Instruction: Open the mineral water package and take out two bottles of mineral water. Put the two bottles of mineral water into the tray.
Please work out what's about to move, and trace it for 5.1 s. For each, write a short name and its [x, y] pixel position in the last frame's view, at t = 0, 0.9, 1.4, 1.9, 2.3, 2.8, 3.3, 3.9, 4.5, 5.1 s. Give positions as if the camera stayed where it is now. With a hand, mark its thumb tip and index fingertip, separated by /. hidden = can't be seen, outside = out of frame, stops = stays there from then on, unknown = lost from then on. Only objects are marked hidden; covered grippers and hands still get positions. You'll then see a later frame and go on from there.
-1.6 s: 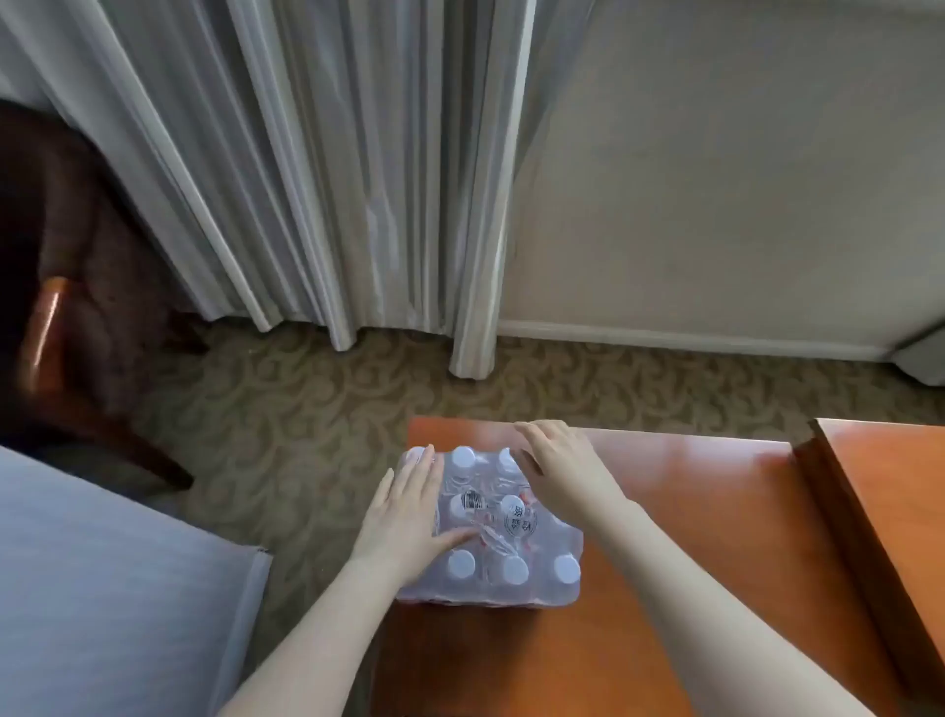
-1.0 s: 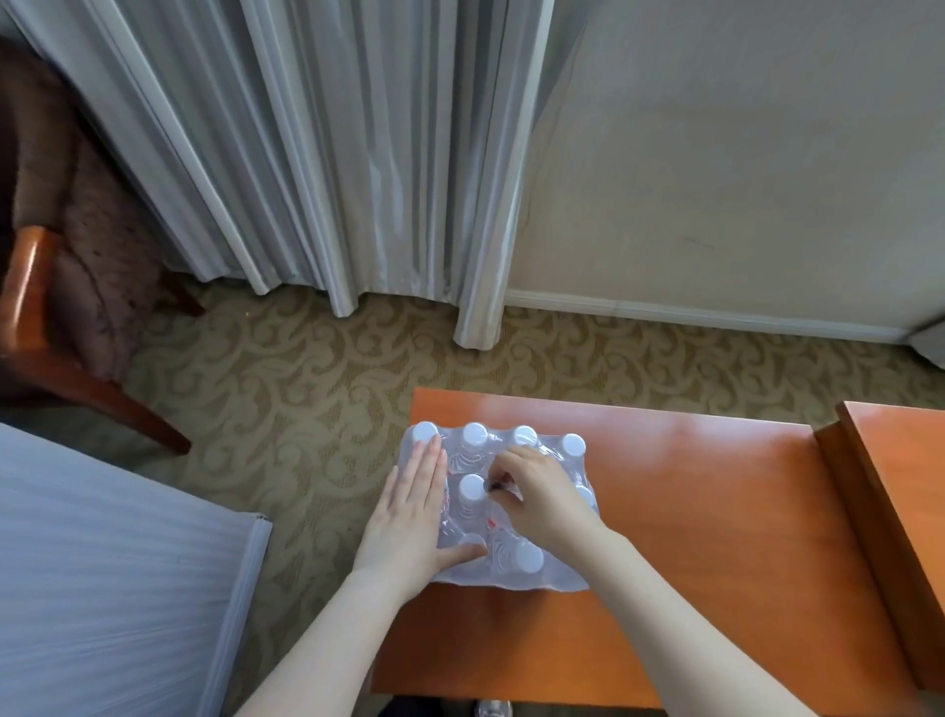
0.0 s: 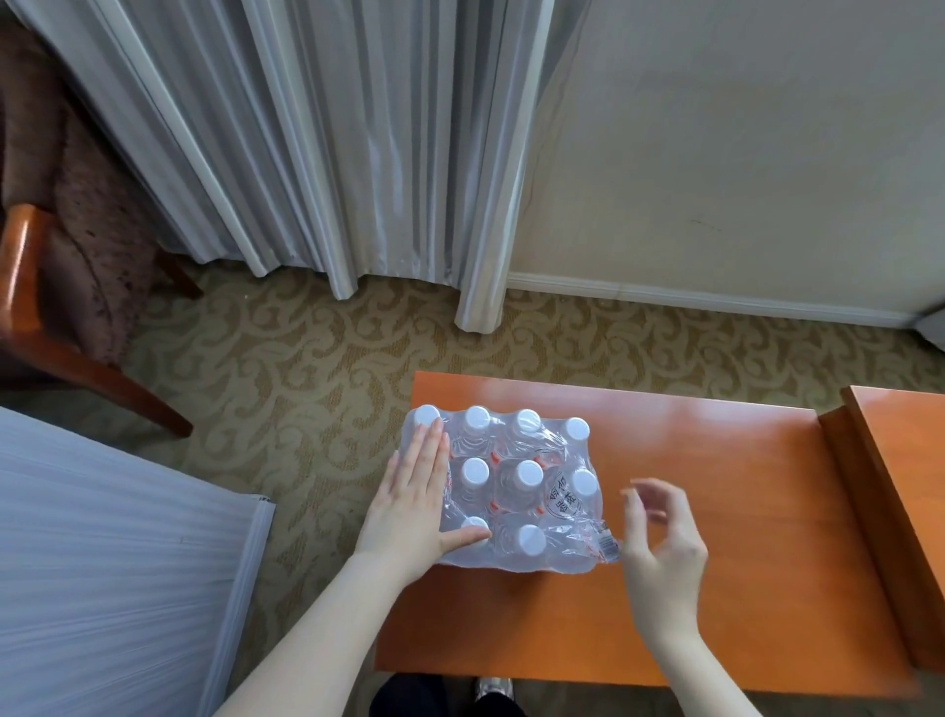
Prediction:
clear water bottle with white cap: [474, 483] [476, 477] [516, 456] [494, 468] [449, 437] [442, 431] [458, 426] [569, 367] outside hidden
clear water bottle with white cap: [524, 485] [524, 485] [524, 485] [524, 485] [524, 485] [513, 485] [535, 461] [809, 445] hidden hidden
left hand: [491, 527]/[440, 428] [486, 522]/[433, 438] [518, 490]/[466, 383] [533, 433]/[536, 423] [479, 378]/[470, 375] [470, 375]/[460, 372] [500, 373]/[490, 371] [668, 275]/[629, 295] unknown
right hand: [630, 499]/[629, 487] [466, 463]/[492, 454] [508, 430]/[552, 428] [476, 434]/[517, 412] [527, 477]/[536, 450] [511, 489]/[527, 475] [543, 428]/[559, 402] [851, 323]/[817, 328] unknown

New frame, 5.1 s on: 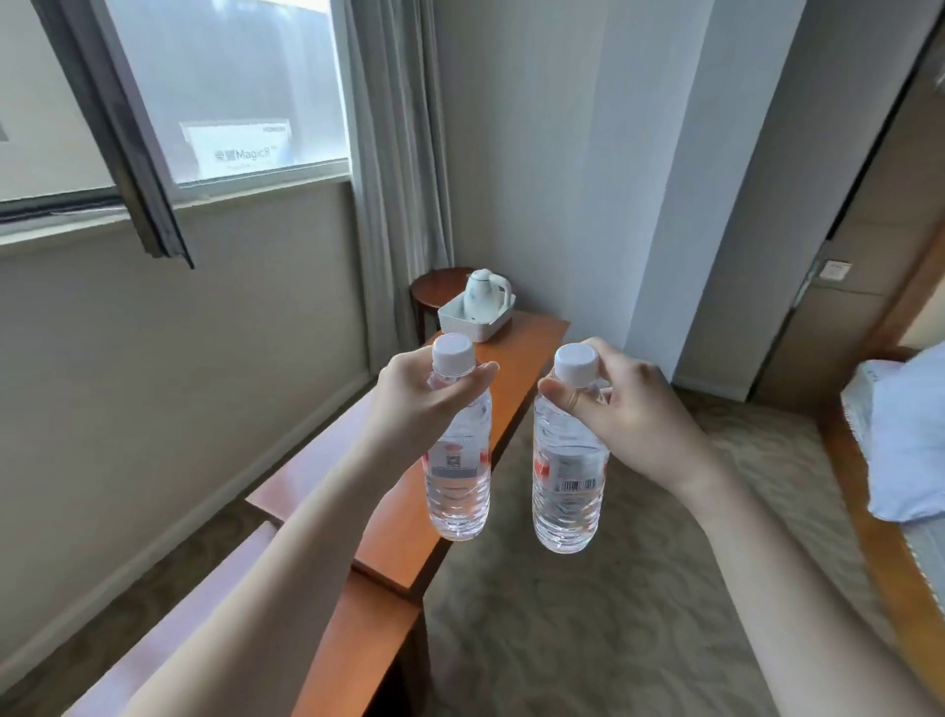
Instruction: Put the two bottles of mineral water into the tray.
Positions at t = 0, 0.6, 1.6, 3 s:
clear water bottle with white cap: [458, 446] [590, 301] [600, 236] [533, 272]
clear water bottle with white cap: [570, 455] [656, 289] [640, 215] [540, 260]
left hand: [489, 362]/[469, 382] [617, 261]/[604, 274] [605, 215]/[603, 219] [535, 265]/[527, 268]
right hand: [541, 382]/[557, 375] [651, 247]/[660, 262] [630, 198]/[629, 206] [536, 265]/[530, 263]

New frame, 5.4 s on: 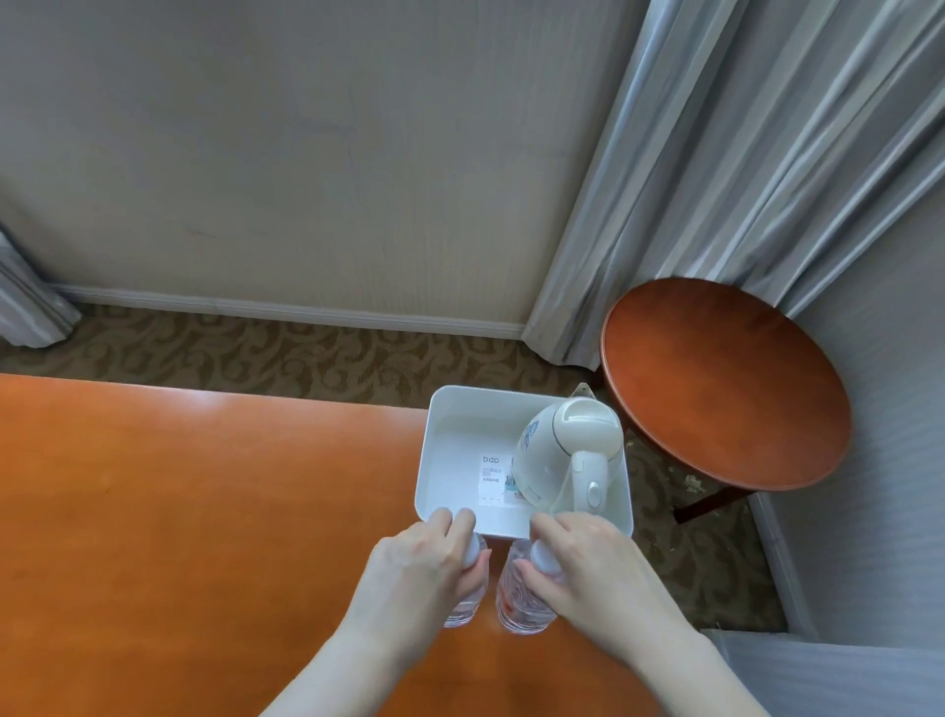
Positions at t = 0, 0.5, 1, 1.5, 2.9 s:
clear water bottle with white cap: [467, 584] [458, 415] [460, 398] stops
clear water bottle with white cap: [527, 590] [500, 418] [495, 397] stops
left hand: [478, 581]/[450, 568] [482, 370]/[455, 362] [477, 362]/[455, 357] [477, 376]/[458, 351] [474, 367]/[454, 359]
right hand: [513, 551]/[540, 545] [492, 380]/[515, 375] [486, 364]/[503, 362] [488, 384]/[493, 355] [494, 365]/[513, 365]

